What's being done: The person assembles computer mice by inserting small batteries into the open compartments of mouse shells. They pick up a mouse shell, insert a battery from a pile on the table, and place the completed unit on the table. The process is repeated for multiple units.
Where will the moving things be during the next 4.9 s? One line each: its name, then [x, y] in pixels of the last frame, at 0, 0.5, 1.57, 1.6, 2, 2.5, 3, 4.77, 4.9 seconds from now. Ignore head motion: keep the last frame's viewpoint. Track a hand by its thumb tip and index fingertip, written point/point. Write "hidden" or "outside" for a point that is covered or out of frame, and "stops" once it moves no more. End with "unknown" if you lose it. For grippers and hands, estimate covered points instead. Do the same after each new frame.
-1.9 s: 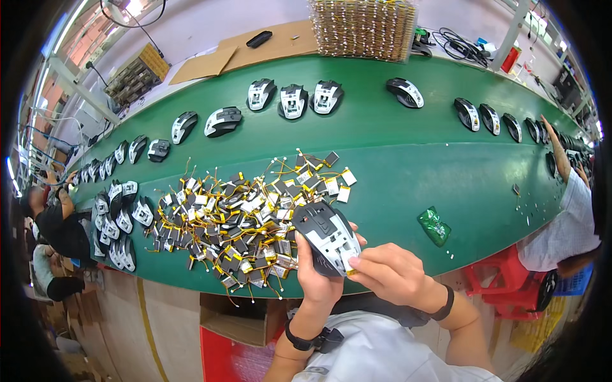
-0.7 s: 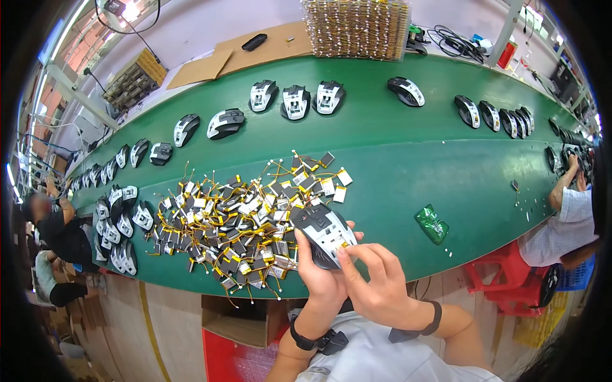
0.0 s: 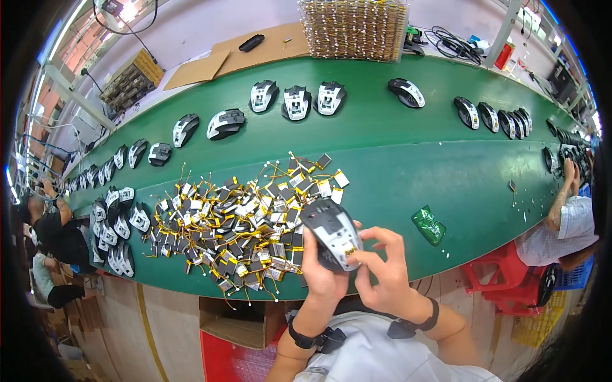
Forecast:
black and silver mouse shell: [332, 235] [389, 152] [445, 121] stops
black and silver mouse shell: [406, 93] [406, 93] [282, 241] [280, 242] [278, 248] [292, 243] [308, 242] [329, 249] [328, 246]
small silver battery with wires: [348, 249] [399, 161] [453, 128] stops
small silver battery with wires: hidden hidden hidden hidden [327, 213] [358, 197] [356, 244] hidden hidden
left hand: [299, 230]/[334, 211] [324, 234]/[318, 197] [271, 246]/[286, 214] [265, 250]/[281, 215] [263, 253]/[285, 223] [280, 245]/[302, 219] [292, 244]/[315, 220] [295, 237]/[330, 223] [294, 238]/[331, 222]
right hand: [364, 269]/[357, 253] [402, 159]/[398, 138] [338, 235]/[331, 209] [345, 225]/[337, 208] [331, 221]/[329, 214] [364, 180]/[364, 176] [361, 228]/[358, 225] [363, 275]/[353, 260] [362, 274]/[355, 261]

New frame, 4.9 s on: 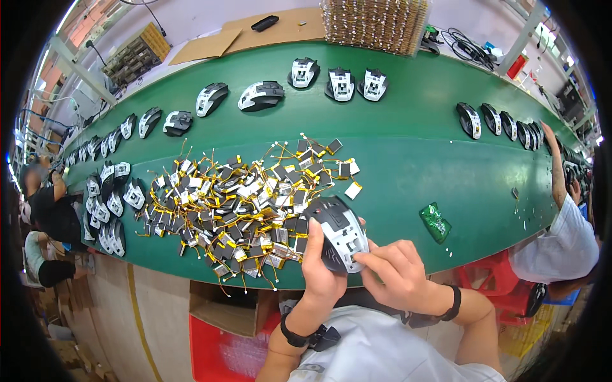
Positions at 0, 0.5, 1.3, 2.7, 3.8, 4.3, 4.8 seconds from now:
black and silver mouse shell: [338, 234] [338, 233] [321, 232] [336, 224] [344, 228] [340, 226] [350, 230]
small silver battery with wires: hidden [374, 278] [378, 265] [356, 250] [360, 245] [355, 241] [371, 248]
left hand: [302, 223]/[341, 209] [313, 252]/[326, 193] [294, 247]/[308, 193] [299, 212]/[342, 200] [307, 219]/[348, 204] [302, 216]/[342, 203] [325, 225]/[355, 209]
right hand: [369, 267]/[366, 252] [362, 262]/[354, 268] [372, 265]/[362, 259] [362, 262]/[365, 252] [360, 261]/[366, 250] [364, 264]/[359, 253] [369, 260]/[375, 245]

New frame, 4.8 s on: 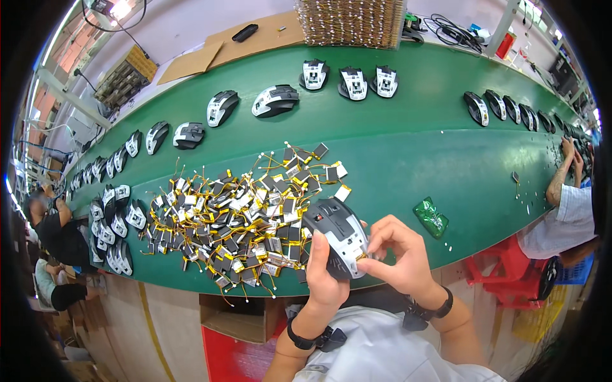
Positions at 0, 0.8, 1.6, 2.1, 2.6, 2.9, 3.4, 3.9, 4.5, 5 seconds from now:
black and silver mouse shell: [337, 238] [368, 198] [441, 109] stops
black and silver mouse shell: [384, 81] [384, 81] [389, 84] [312, 251] [299, 264] [308, 261] [312, 259] [308, 256] [296, 279] [303, 273]
small silver battery with wires: [358, 254] [389, 196] [448, 117] stops
small silver battery with wires: [342, 193] [342, 193] [342, 193] [342, 193] [361, 190] [381, 193] [374, 212] [379, 252] [366, 264] [364, 262]
left hand: [311, 234]/[342, 214] [341, 218]/[352, 199] [320, 252]/[325, 230] [282, 244]/[306, 207] [265, 252]/[296, 225] [279, 247]/[309, 222] [289, 247]/[313, 222] [283, 249]/[302, 219] [289, 309]/[266, 245] [292, 301]/[272, 240]
right hand: [359, 265]/[365, 249] [399, 213]/[402, 205] [381, 78]/[394, 68] [345, 255]/[337, 231] [356, 194]/[360, 186] [378, 198]/[375, 192] [364, 213]/[361, 208] [359, 257]/[360, 253] [338, 268]/[348, 270] [340, 269]/[349, 269]

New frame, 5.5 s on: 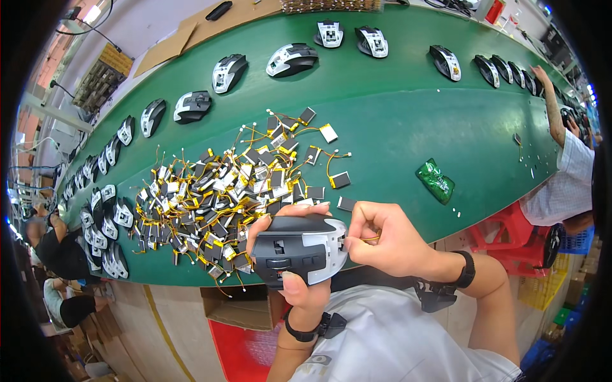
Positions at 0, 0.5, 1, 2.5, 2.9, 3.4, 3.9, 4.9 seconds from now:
black and silver mouse shell: [299, 251] [307, 256] [296, 247] [313, 212] [302, 225] [316, 213] [312, 218] [331, 215]
small silver battery with wires: [372, 236] [371, 234] [367, 239] [349, 228] [351, 234] stops
left hand: [284, 286]/[262, 213] [312, 290]/[269, 219] [270, 261]/[266, 209] [272, 200]/[302, 177] [270, 234]/[274, 188] [281, 198]/[308, 176] [290, 224]/[305, 177] [301, 196]/[330, 176]
right hand: [344, 244]/[356, 241] [346, 244]/[357, 240] [341, 246]/[343, 247] [365, 238]/[352, 220] [363, 231]/[369, 228] [364, 232]/[360, 223] [366, 237]/[365, 230] [358, 240]/[363, 228]

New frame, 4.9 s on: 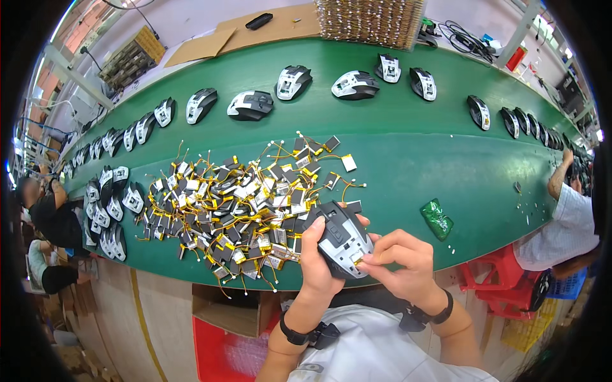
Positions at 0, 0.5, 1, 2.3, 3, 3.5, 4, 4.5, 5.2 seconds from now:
black and silver mouse shell: [339, 240] [331, 237] [334, 235] [324, 235] [327, 234] [327, 235] [330, 230] [344, 236] [336, 225]
small silver battery with wires: [357, 259] [350, 253] [352, 249] [343, 251] [346, 251] [347, 250] [344, 243] [363, 251] [354, 245]
left hand: [316, 219]/[344, 204] [307, 218]/[336, 205] [307, 214]/[337, 203] [299, 213]/[328, 199] [300, 209]/[331, 199] [305, 210]/[333, 198] [299, 204]/[332, 196] [324, 202]/[352, 198] [316, 200]/[343, 186]
right hand: [360, 265]/[366, 256] [373, 266]/[365, 260] [356, 261]/[363, 254] [370, 271]/[361, 259] [372, 263]/[362, 255] [367, 256]/[367, 249] [368, 264]/[355, 250] [373, 258]/[372, 256] [378, 245]/[370, 215]

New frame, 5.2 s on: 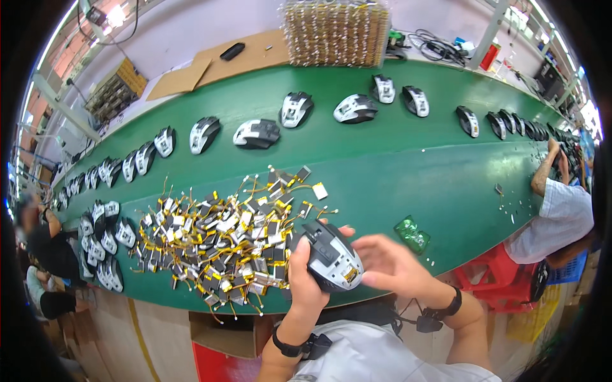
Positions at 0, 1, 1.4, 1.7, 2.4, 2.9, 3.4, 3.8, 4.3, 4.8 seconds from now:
black and silver mouse shell: [329, 255] [449, 113] stops
black and silver mouse shell: [415, 100] [398, 109] [392, 113] [393, 115] [422, 120] [426, 138] [466, 190] stops
black and silver mouse shell: [383, 89] [383, 89] [359, 105] [363, 105] [397, 130] [410, 156] [407, 157] [414, 177] hidden hidden
black and silver mouse shell: [355, 109] [355, 109] [337, 127] [329, 126] [368, 144] [372, 184] stops
black and silver mouse shell: [295, 109] [295, 109] [295, 109] [295, 109] [295, 109] [295, 109] [312, 104] [387, 184] [376, 182] hidden
black and silver mouse shell: [256, 134] [256, 134] [256, 134] [256, 134] [256, 134] [256, 134] [256, 134] [256, 134] [284, 136] [266, 237]
small silver battery with wires: [348, 273] [457, 120] stops
left hand: [297, 239]/[325, 221] [322, 250]/[318, 228] [350, 150]/[333, 106] [338, 148]/[321, 111] [379, 162]/[356, 131] [372, 144]/[351, 145] [325, 115]/[304, 94] [390, 206]/[387, 164] [365, 195]/[352, 183] [280, 204]/[278, 177]
right hand: [361, 278]/[354, 247] [373, 95]/[388, 80] [351, 115]/[365, 95] [351, 116]/[377, 98] [397, 138]/[406, 125] [428, 157]/[435, 137] [431, 177]/[435, 143] [421, 187]/[408, 170] [302, 142]/[302, 118] [326, 208]/[276, 192]

